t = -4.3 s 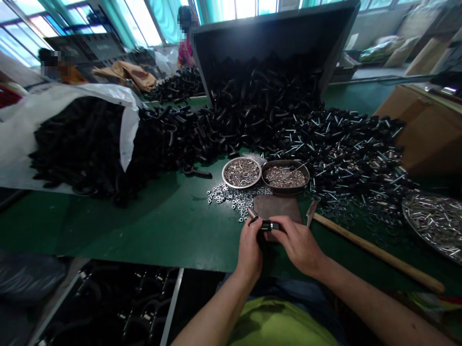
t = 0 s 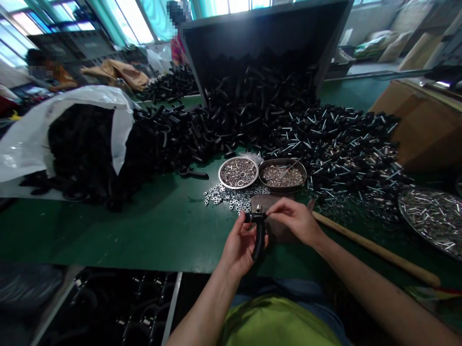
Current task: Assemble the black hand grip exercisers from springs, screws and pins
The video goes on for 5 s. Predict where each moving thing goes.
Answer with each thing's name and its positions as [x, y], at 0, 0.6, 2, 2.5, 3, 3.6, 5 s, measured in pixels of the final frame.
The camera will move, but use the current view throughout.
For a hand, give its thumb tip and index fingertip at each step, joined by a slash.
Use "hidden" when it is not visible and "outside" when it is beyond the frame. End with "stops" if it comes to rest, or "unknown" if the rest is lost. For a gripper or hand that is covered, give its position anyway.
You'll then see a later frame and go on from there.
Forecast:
wooden-handled hammer: [368, 245] [368, 245] [347, 242] [362, 240] stops
black grip handle with spring: [259, 235] [266, 223] [269, 226] [280, 230] [292, 246] [278, 264] [284, 256]
black hooked grip handle: [195, 175] [195, 175] [195, 175] [195, 175] [211, 194] [249, 238] [263, 245]
left hand: [245, 213]/[259, 218] [278, 235]/[271, 212] [276, 240]/[266, 219] [269, 216]/[265, 205] unknown
right hand: [272, 212]/[273, 212] [275, 217]/[273, 217] [317, 228]/[308, 213] [284, 221]/[280, 215] [287, 223]/[285, 223] [278, 230]/[270, 233] [271, 232]/[272, 234]

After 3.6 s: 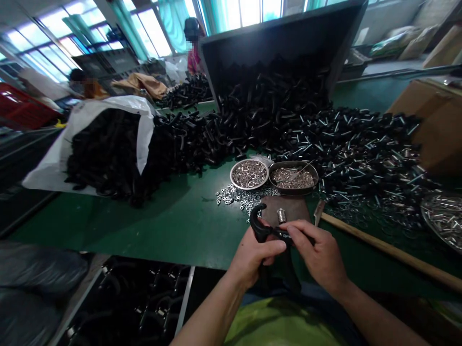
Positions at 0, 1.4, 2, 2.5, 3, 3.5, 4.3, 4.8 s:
wooden-handled hammer: [386, 249] [386, 249] [386, 249] [386, 249] [386, 249] [386, 249] [349, 225] [352, 253]
black grip handle with spring: [288, 262] [295, 257] [286, 246] stops
black hooked grip handle: [260, 235] [273, 245] [266, 238] [266, 238] [266, 238] [266, 237] [268, 233] [267, 232]
left hand: [285, 244]/[269, 230] [295, 257]/[280, 219] [243, 178]/[244, 177] [240, 178]/[240, 178] [259, 212]/[259, 217] [270, 222]/[268, 226] [278, 228]/[277, 230] [272, 236]/[272, 221]
right hand: [289, 228]/[281, 231] [281, 231]/[282, 234] [259, 170]/[259, 173] [253, 166]/[251, 165] [286, 206]/[283, 206] [283, 214]/[278, 213] [323, 217]/[312, 201] [314, 241]/[301, 224]

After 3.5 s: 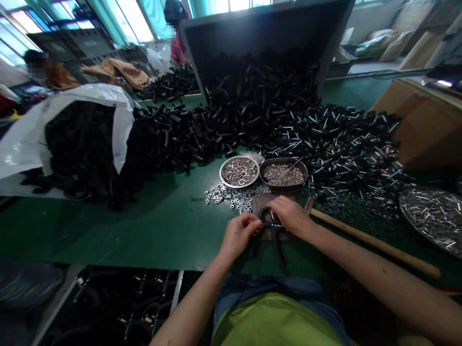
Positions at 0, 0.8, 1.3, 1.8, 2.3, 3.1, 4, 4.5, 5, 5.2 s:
wooden-handled hammer: [370, 240] [337, 223] [339, 249] [371, 246] [333, 220] [333, 220] [352, 236] [364, 247] [356, 229] [342, 235]
black grip handle with spring: [276, 244] [277, 244] [277, 246] [258, 227] [261, 229] [261, 229] [261, 229] [259, 230] [258, 234] [258, 233]
black hooked grip handle: [257, 235] [260, 231] [258, 231] [277, 228] [281, 236] stops
left hand: [261, 222]/[259, 225] [269, 226]/[268, 229] [263, 235]/[263, 220] [280, 236]/[279, 227] [275, 189]/[276, 187] [281, 176]/[280, 175] [267, 200]/[264, 201] [277, 221]/[275, 219] [277, 221]/[272, 217] [277, 222]/[271, 216]
right hand: [274, 212]/[269, 211] [313, 214]/[303, 199] [305, 238]/[292, 222] [315, 199]/[312, 196] [294, 175]/[294, 176] [293, 180]/[291, 180] [279, 204]/[278, 205] [308, 215]/[308, 209] [338, 218]/[330, 206] [320, 216]/[309, 201]

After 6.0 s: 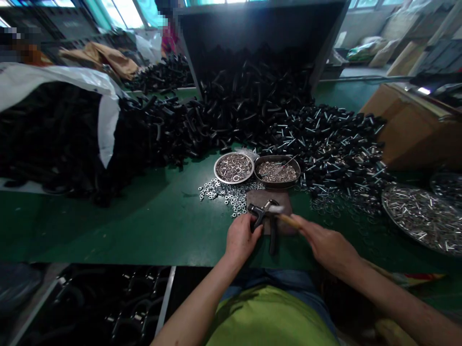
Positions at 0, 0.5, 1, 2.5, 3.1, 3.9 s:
wooden-handled hammer: [332, 245] [340, 243] [344, 229] [357, 231] stops
black grip handle with spring: [255, 222] [253, 217] [161, 228] [166, 229] stops
black hooked grip handle: [274, 232] [271, 228] [181, 226] stops
black grip handle: hidden hidden hidden [197, 157] [218, 204] [248, 225]
steel spring with adjusting screw: hidden hidden hidden hidden [301, 211] [273, 221]
left hand: [259, 227]/[255, 225] [255, 224]/[250, 224] [173, 213]/[167, 217] [207, 163]/[199, 155] [223, 205]/[221, 202] [269, 228]/[266, 221]
right hand: [315, 229]/[302, 216] [313, 232]/[304, 215] [333, 235]/[329, 221] [366, 189]/[365, 191] [299, 202]/[296, 194] [271, 225]/[271, 220]

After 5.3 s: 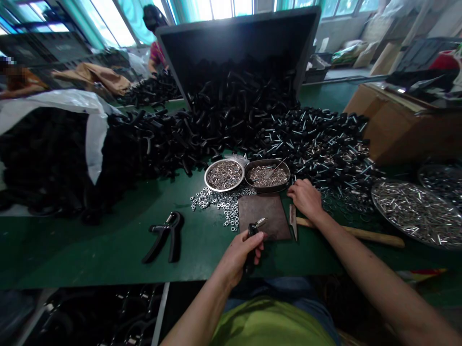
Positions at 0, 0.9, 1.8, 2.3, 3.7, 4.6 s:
black grip handle: [250, 252] [259, 244] [249, 229] [245, 229] [252, 227] [253, 229]
steel spring with adjusting screw: [260, 222] [269, 225] [242, 213] [235, 212] [255, 213] [256, 213]
left hand: [263, 233]/[264, 240] [266, 229]/[267, 240] [247, 218]/[251, 228] unknown
right hand: [289, 192]/[289, 196] [284, 200]/[281, 202] [262, 219]/[257, 220] [255, 226]/[251, 219] [250, 202]/[248, 206] [276, 178]/[276, 179]

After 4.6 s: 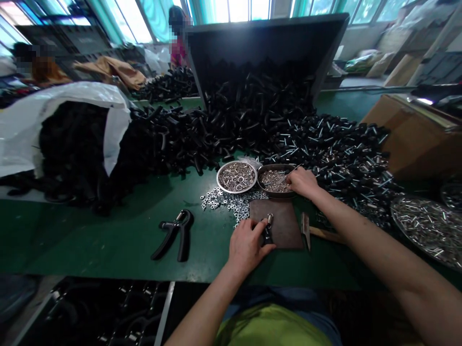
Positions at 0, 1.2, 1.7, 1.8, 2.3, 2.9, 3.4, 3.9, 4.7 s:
wooden-handled hammer: [334, 236] [334, 236] [334, 236] [364, 246] [356, 236] [340, 254] [329, 232] stops
black grip handle: [266, 235] [261, 239] [268, 235] [267, 234] [267, 233] [267, 234] [278, 235] [288, 244] [280, 253]
steel spring with adjusting screw: [269, 219] [263, 210] [275, 219] [275, 222] [275, 222] [276, 222] [285, 216] [280, 216] [274, 213]
black hooked grip handle: hidden hidden hidden hidden hidden hidden hidden [201, 160] [242, 230]
small metal pin: [288, 180] [267, 218] hidden hidden hidden hidden hidden hidden hidden
left hand: [271, 246]/[267, 221] [248, 214]/[263, 220] [276, 246]/[271, 220] [275, 248]/[269, 222] [276, 248]/[266, 226] [276, 248]/[267, 227] [286, 242]/[275, 224] [200, 163]/[207, 162] [261, 233]/[249, 221]
right hand: [289, 184]/[289, 185] [270, 217]/[271, 220] [283, 225]/[281, 224] [298, 227]/[297, 224] [331, 225]/[322, 217] [305, 234]/[297, 227] [286, 230]/[281, 217] [282, 226]/[278, 225] [283, 220]/[274, 222]

